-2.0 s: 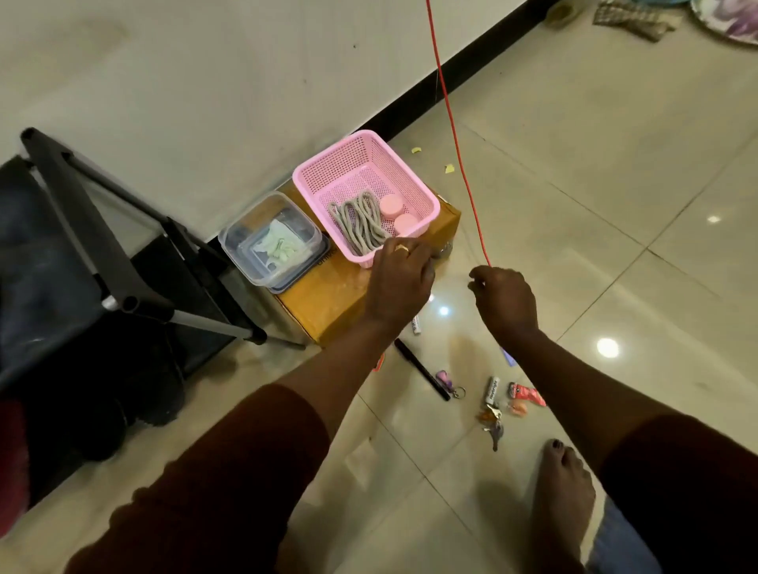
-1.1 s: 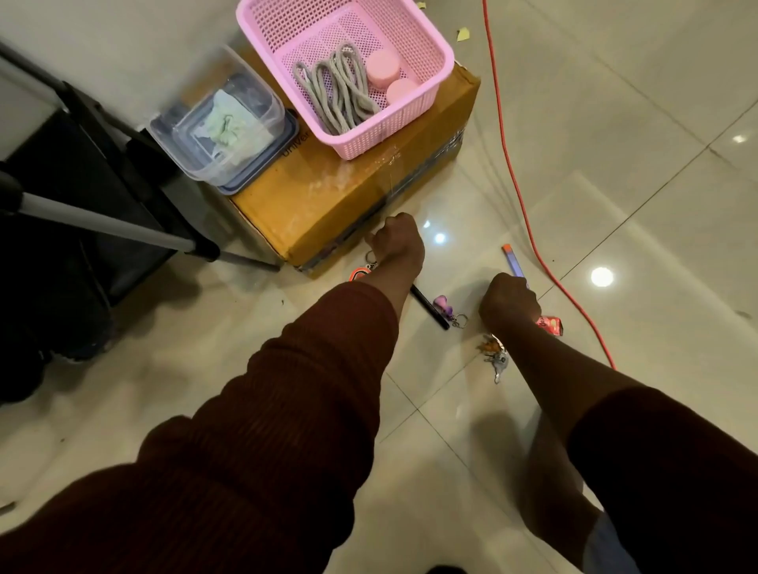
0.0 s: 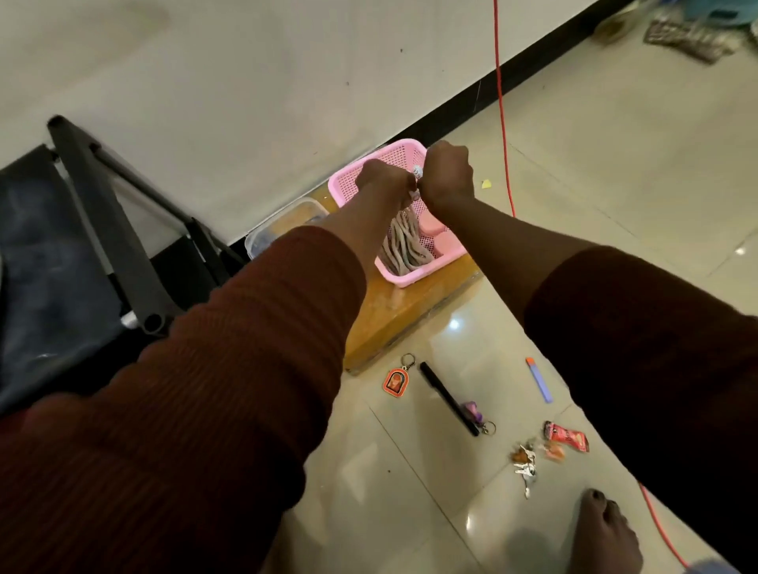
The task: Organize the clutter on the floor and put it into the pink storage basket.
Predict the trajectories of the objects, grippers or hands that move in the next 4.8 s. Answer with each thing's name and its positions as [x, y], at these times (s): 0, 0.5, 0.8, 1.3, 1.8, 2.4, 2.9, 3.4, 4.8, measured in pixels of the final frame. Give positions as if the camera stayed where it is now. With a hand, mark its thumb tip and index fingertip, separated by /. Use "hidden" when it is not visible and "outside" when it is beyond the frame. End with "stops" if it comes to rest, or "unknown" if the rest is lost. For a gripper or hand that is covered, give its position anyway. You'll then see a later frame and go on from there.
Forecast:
silver AA battery: [450, 219] [429, 205] [418, 198] stops
silver AA battery: [418, 174] [424, 188] [428, 196] stops
purple charm keychain: [475, 415] [475, 415] [475, 415] [475, 415] [475, 415] [486, 426] [488, 402] [491, 370] hidden
bunch of keys with orange charm: [529, 459] [529, 459] [529, 459] [529, 459] [529, 459] [519, 471] [535, 441] [533, 368] [380, 198]
left hand: [415, 187]/[397, 181] [391, 177]/[388, 176] [401, 182]/[401, 188] [507, 332]/[505, 333] [469, 426]/[473, 427] [474, 413]/[482, 406] [489, 416]/[493, 422] [477, 353]/[487, 348] [353, 172]/[359, 171]
right hand: [416, 169]/[427, 153] [423, 186]/[426, 175] [476, 169]/[466, 170] [556, 352]/[534, 344] [525, 455]/[514, 446] [513, 454]/[506, 445] [528, 420]/[531, 428] [539, 347]/[528, 335] [391, 185]/[385, 182]

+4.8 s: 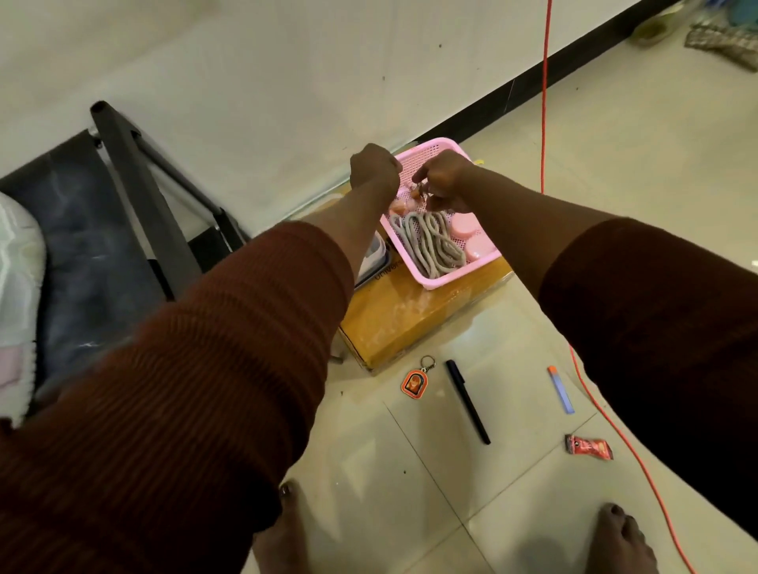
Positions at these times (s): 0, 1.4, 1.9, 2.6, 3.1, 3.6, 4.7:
blue tube with orange cap: [560, 389] hidden [541, 349] [441, 196] [431, 200] stops
small red packet: [589, 447] hidden [579, 391] [452, 176] [442, 194] stops
orange tag keychain: [415, 382] [415, 382] [415, 382] [415, 382] [415, 382] hidden [469, 377]
black pen: [468, 401] [468, 401] [468, 401] [468, 401] [468, 401] [468, 401] [487, 367]
left hand: [386, 168]/[391, 168] [570, 394]/[549, 382] [554, 362]/[541, 367] [428, 203]/[417, 196] [416, 189]/[412, 188] [441, 349]/[438, 349] [467, 381]/[468, 362]
right hand: [425, 184]/[418, 180] [577, 436]/[575, 425] [575, 395]/[574, 378] [456, 182]/[471, 169] [457, 192]/[462, 188] [476, 368]/[473, 360] [500, 393]/[494, 386]

